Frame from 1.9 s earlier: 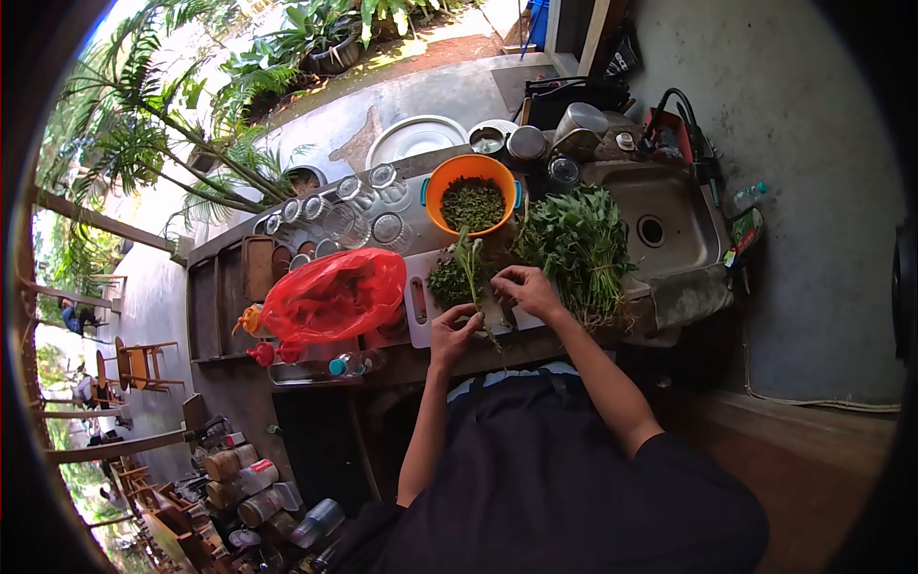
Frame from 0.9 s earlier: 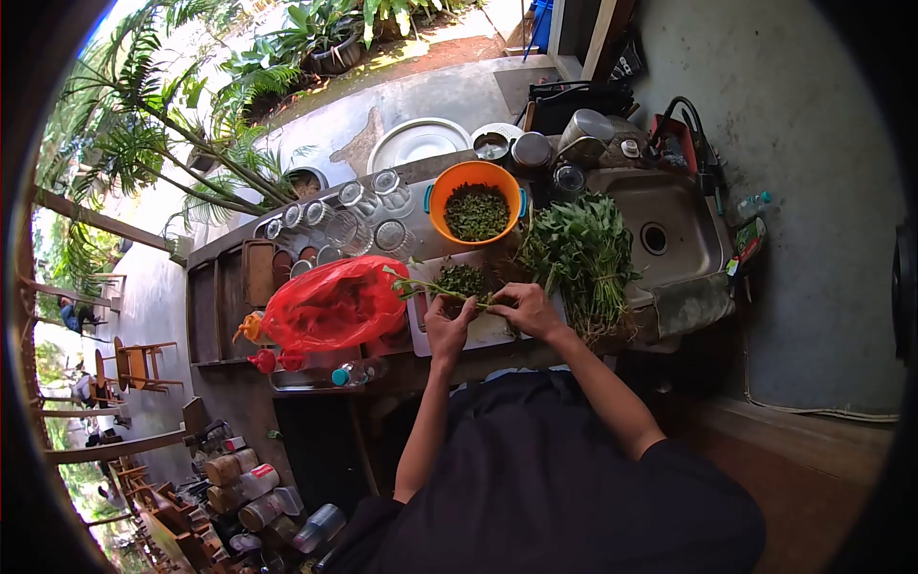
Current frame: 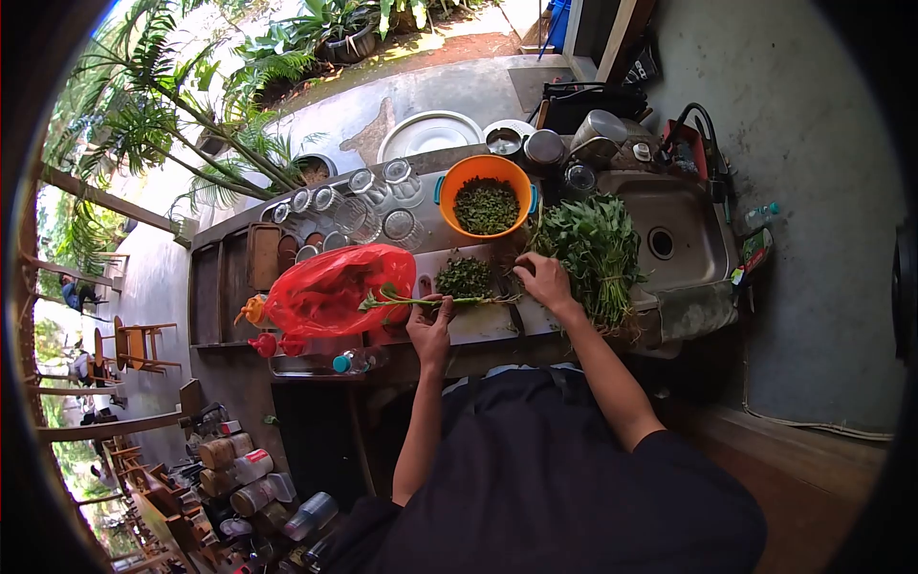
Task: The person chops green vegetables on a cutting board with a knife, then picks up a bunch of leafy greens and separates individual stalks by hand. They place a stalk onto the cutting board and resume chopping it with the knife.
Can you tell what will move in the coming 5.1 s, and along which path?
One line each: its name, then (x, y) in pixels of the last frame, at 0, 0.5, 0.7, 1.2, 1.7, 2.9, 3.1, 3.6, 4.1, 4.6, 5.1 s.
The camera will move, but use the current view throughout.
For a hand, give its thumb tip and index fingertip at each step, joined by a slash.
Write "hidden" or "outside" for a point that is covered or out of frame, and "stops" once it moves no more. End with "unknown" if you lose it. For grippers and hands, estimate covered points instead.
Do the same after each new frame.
kitchen knife with dark handle: (512, 304) (512, 304) (512, 304) (512, 304) (512, 304) (510, 295) (506, 291) (507, 314) (506, 328) (504, 327) (515, 327)
single leafy green stalk: (435, 300) (421, 311) (410, 320) (405, 325) (430, 313) (457, 347) (461, 337) (461, 326) stops
left hand: (447, 297)/(442, 295) (433, 307)/(428, 303) (417, 316)/(411, 312) (418, 320)/(413, 315) (457, 314)/(446, 295) (466, 345)/(462, 337) (469, 334)/(468, 326) (479, 320)/(479, 312) (481, 317)/(483, 308) (479, 318)/(483, 309) (476, 318)/(475, 311)
right hand: (518, 265)/(521, 254) (493, 295)/(492, 287) (488, 308)/(487, 302) (479, 305)/(483, 302) (515, 267)/(517, 262) (507, 303)/(520, 292) (510, 304)/(520, 290) (526, 332)/(527, 312) (526, 351)/(511, 324) (527, 351)/(509, 321) (530, 341)/(527, 324)

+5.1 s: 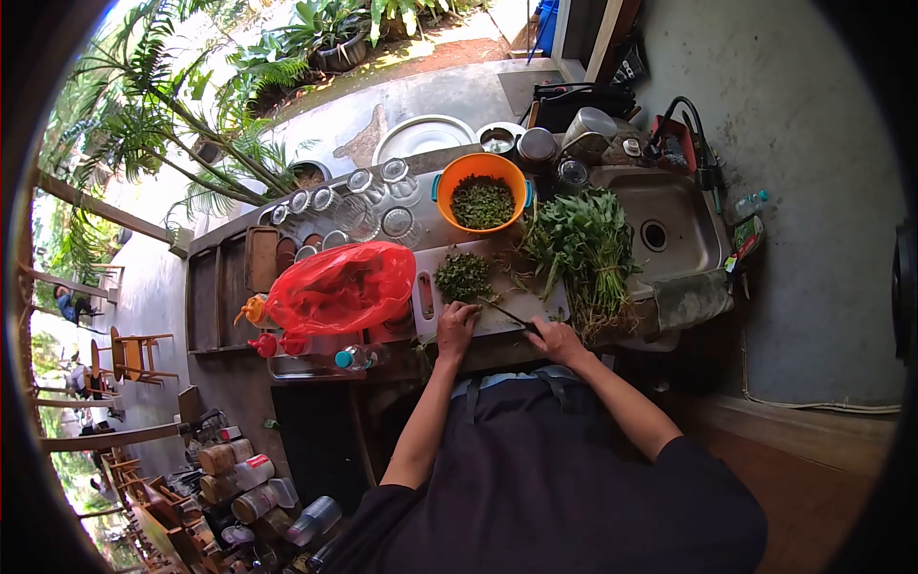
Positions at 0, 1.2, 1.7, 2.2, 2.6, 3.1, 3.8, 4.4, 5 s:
kitchen knife with dark handle: (515, 319) (519, 281) (507, 320) (504, 319) stops
single leafy green stalk: (458, 317) (453, 320) (447, 334) (445, 336) (443, 339) stops
right hand: (530, 332)/(527, 315) (522, 285)/(526, 275) (528, 341)/(514, 318) (525, 338)/(508, 315) (519, 336)/(501, 309) (525, 337)/(509, 310) (519, 338)/(500, 312) (525, 338)/(507, 311) (517, 336)/(499, 311)

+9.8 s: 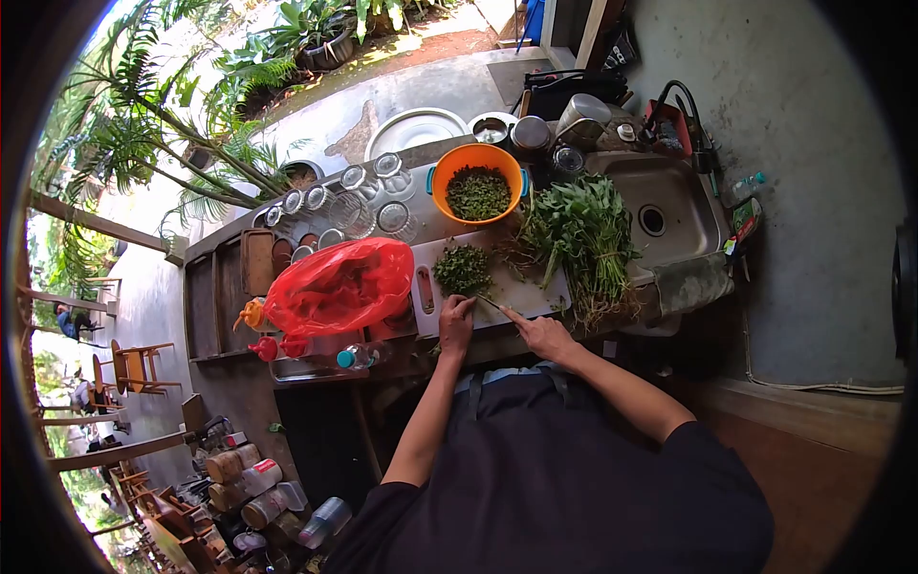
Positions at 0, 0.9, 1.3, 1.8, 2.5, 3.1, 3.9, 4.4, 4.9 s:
single leafy green stalk: (440, 340) (439, 338) (470, 300) stops

